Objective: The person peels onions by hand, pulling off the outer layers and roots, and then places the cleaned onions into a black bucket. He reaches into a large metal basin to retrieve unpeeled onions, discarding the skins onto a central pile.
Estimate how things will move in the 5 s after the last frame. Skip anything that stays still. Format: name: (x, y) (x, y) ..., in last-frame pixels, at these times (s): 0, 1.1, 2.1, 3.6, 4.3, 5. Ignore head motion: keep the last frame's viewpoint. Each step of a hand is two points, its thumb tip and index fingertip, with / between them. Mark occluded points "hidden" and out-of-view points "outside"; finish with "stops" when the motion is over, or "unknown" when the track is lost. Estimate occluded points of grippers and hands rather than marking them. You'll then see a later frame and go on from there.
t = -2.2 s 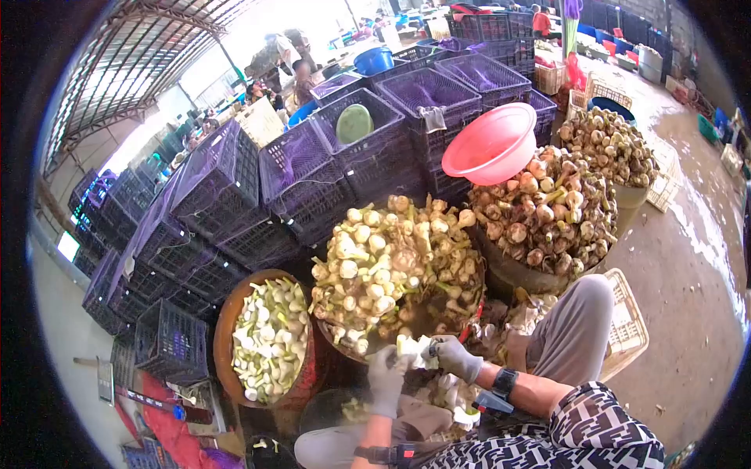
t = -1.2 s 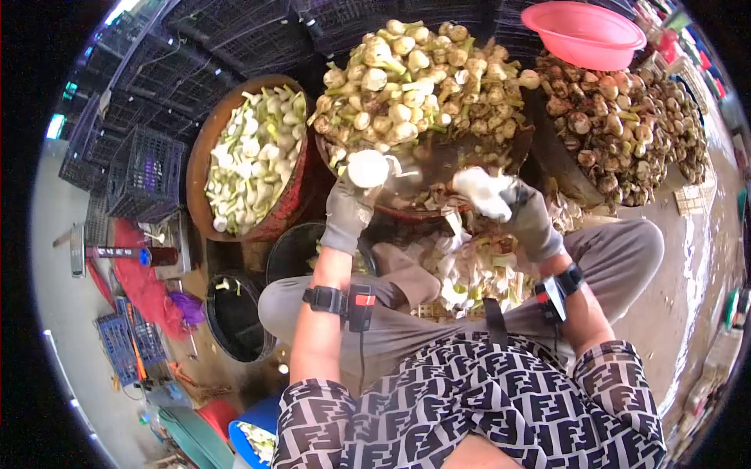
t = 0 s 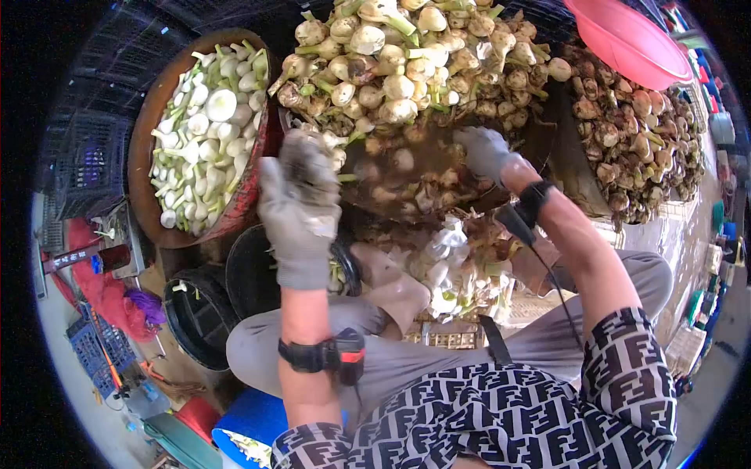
onion bulb with short stalk: hidden (421, 188) (408, 190) (409, 185) (203, 142) (203, 142)
left hand: (260, 160)/(297, 138) (438, 233)/(409, 176) (389, 191)/(420, 214) (387, 191)/(410, 186) (314, 154)/(349, 140) (438, 221)/(411, 166)
right hand: (468, 148)/(457, 141) (440, 193)/(437, 195) (452, 222)/(446, 215) (437, 213)/(433, 216) (464, 153)/(463, 145) (466, 176)/(445, 177)

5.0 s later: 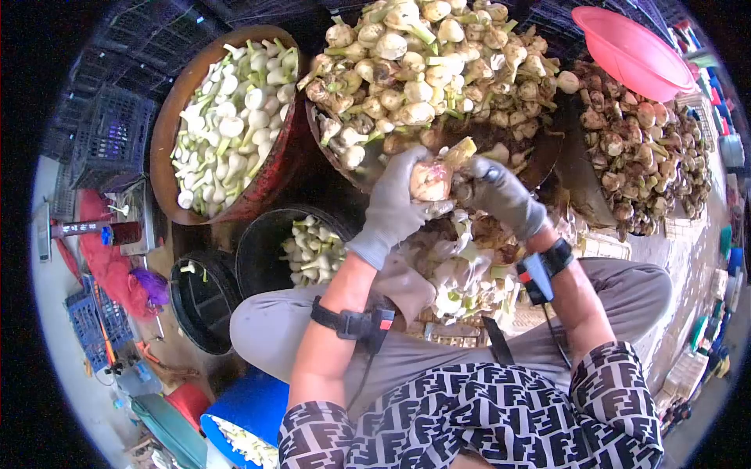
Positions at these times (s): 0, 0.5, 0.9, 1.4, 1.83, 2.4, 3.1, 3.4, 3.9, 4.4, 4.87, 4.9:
onion bulb with short stalk: (429, 181) (430, 191) (424, 191) (422, 177) (424, 192) (419, 197) (369, 160) (404, 171) (396, 176) (403, 166) hidden hidden
left hand: (447, 207)/(425, 153) (454, 218)/(431, 167) (429, 186)/(431, 177) (418, 175)/(429, 172) (394, 162)/(425, 177) (408, 186)/(394, 185) (338, 160)/(355, 153) (381, 166)/(401, 159) (370, 167)/(386, 163) (372, 162)/(387, 158) (378, 135)/(402, 136) (381, 133)/(404, 135)
right hand: (474, 163)/(455, 166) (455, 193)/(451, 192) (453, 208)/(446, 197) (451, 196)/(447, 183) (458, 205)/(453, 195) (455, 209)/(450, 206) (557, 221)/(544, 200) (464, 204)/(467, 185) (512, 149)/(490, 154) (456, 194)/(454, 181) (495, 151)/(492, 146) (493, 152)/(489, 146)

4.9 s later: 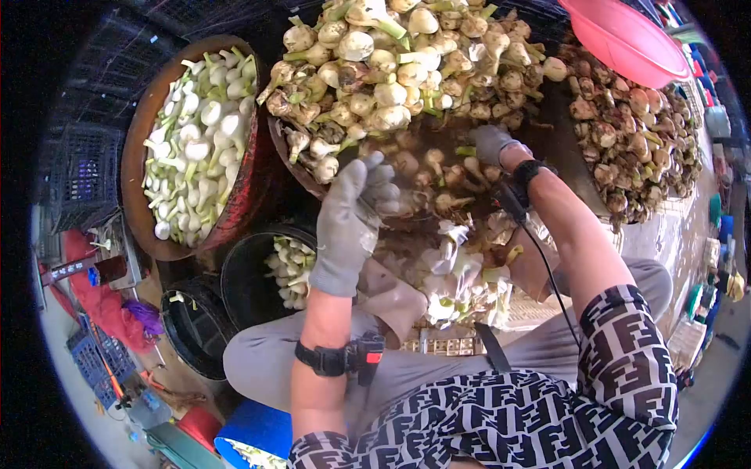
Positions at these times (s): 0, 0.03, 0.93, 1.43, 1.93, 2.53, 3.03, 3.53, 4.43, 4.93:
onion bulb with green stalk: hidden hidden (423, 220) (421, 224) (406, 212) (404, 220) (253, 164) hidden hidden hidden
small thin knife: (371, 211) (369, 209) hidden hidden hidden hidden (342, 208) hidden hidden hidden
left hand: (346, 163)/(374, 158) (350, 161)/(377, 156) (439, 241)/(409, 188) (440, 247)/(411, 195) (385, 201)/(412, 198) (415, 210)/(393, 201) (232, 205)/(268, 176) (311, 166)/(339, 155) (438, 232)/(409, 191) (442, 236)/(409, 199)
right hand: (479, 149)/(475, 143) (477, 150)/(471, 143) (430, 206)/(431, 208) (435, 212)/(432, 211) (441, 212)/(434, 202) (450, 232)/(441, 226) (500, 273)/(490, 264) (456, 186)/(455, 184) (433, 203)/(432, 204) (430, 203)/(427, 201)

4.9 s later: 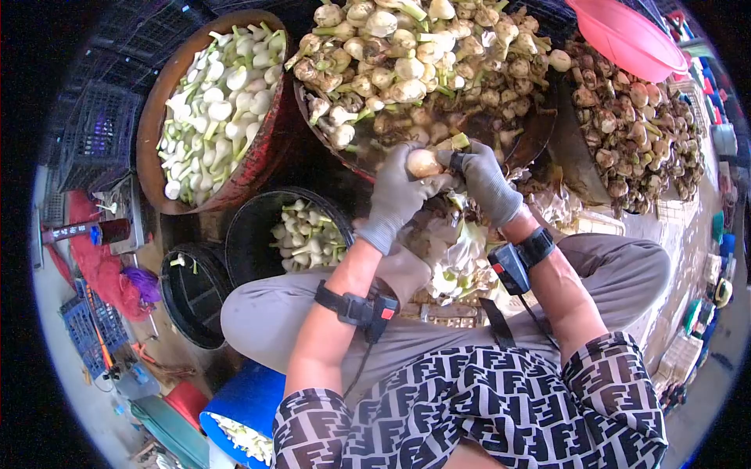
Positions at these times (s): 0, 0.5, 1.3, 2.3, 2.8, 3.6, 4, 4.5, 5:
onion bulb with green stalk: (424, 163) (412, 151) (412, 172) (438, 177) (449, 191) (402, 125) hidden hidden hidden
left hand: (453, 181)/(422, 149) (404, 138)/(416, 144) (429, 157)/(404, 163) (435, 174)/(431, 159) (442, 190)/(445, 171) (369, 118)/(378, 112) (336, 93)/(364, 87) (438, 172)/(415, 122) (451, 184)/(424, 142)
right hand: (442, 153)/(439, 152) (442, 164)/(437, 150) (446, 175)/(439, 167) (452, 191)/(472, 173) (477, 183)/(480, 175) (452, 211)/(449, 211) (440, 153)/(421, 145) (450, 132)/(445, 129) (450, 153)/(444, 151)

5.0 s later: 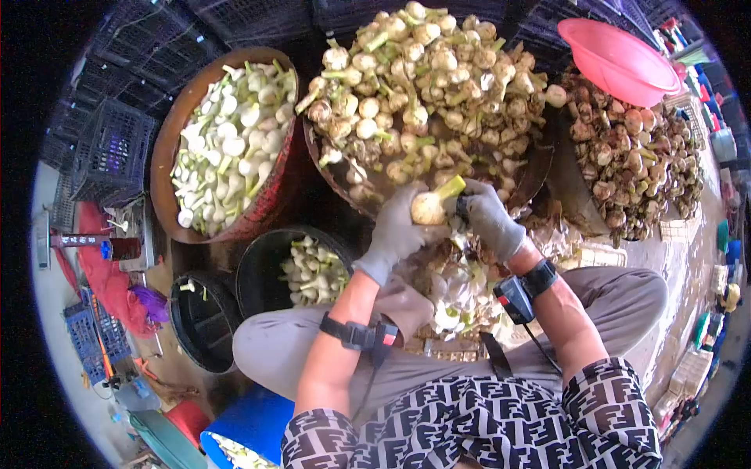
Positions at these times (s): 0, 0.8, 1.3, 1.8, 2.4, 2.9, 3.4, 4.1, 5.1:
onion bulb with green stalk: (428, 209) (414, 202) (419, 213) (426, 203) (352, 154) (380, 169) (249, 129) hidden hidden
left hand: (450, 229)/(424, 189) (379, 185)/(385, 188) (392, 196)/(399, 191) (417, 195)/(409, 190) (316, 170)/(333, 156) (363, 178)/(377, 165) (288, 149)/(334, 125) (442, 221)/(415, 168) (392, 181)/(426, 191)
right hand: (448, 201)/(443, 198) (453, 220)/(445, 206) (497, 211)/(500, 204) (461, 211)/(460, 191) (490, 250)/(487, 242) (419, 163)/(413, 156) (464, 171)/(456, 161) (443, 193)/(441, 196) (446, 212)/(442, 200)

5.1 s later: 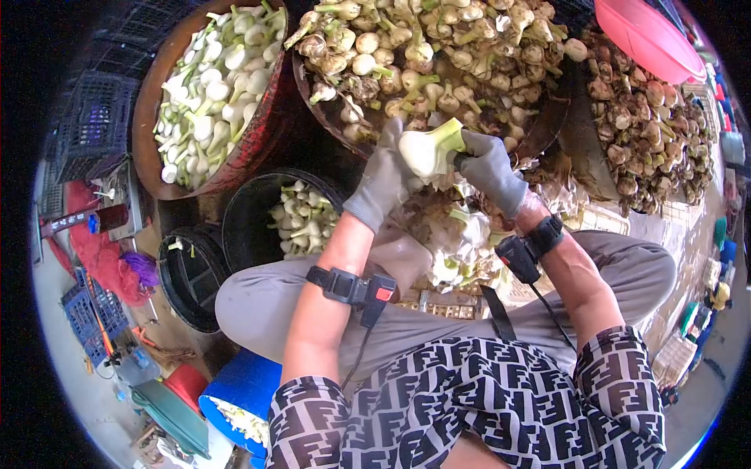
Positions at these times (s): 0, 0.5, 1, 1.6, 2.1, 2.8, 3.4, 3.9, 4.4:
onion bulb with green stalk: (420, 152) (420, 151) (421, 145) (434, 156) (413, 121) hidden hidden hidden hidden
left hand: (393, 116)/(431, 130) (394, 120)/(424, 132) (395, 119)/(396, 125) (431, 145)/(428, 133) (379, 108)/(383, 100) (316, 87)/(335, 84) (404, 156)/(400, 111) (412, 147)/(403, 126) (384, 120)/(404, 126)
right hand: (452, 155)/(449, 141) (452, 166)/(442, 146) (474, 157)/(465, 147) (453, 147)/(449, 130) (487, 182)/(487, 178) (420, 104)/(420, 102) (425, 125)/(419, 133) (432, 143)/(428, 145) (428, 148)/(422, 130)

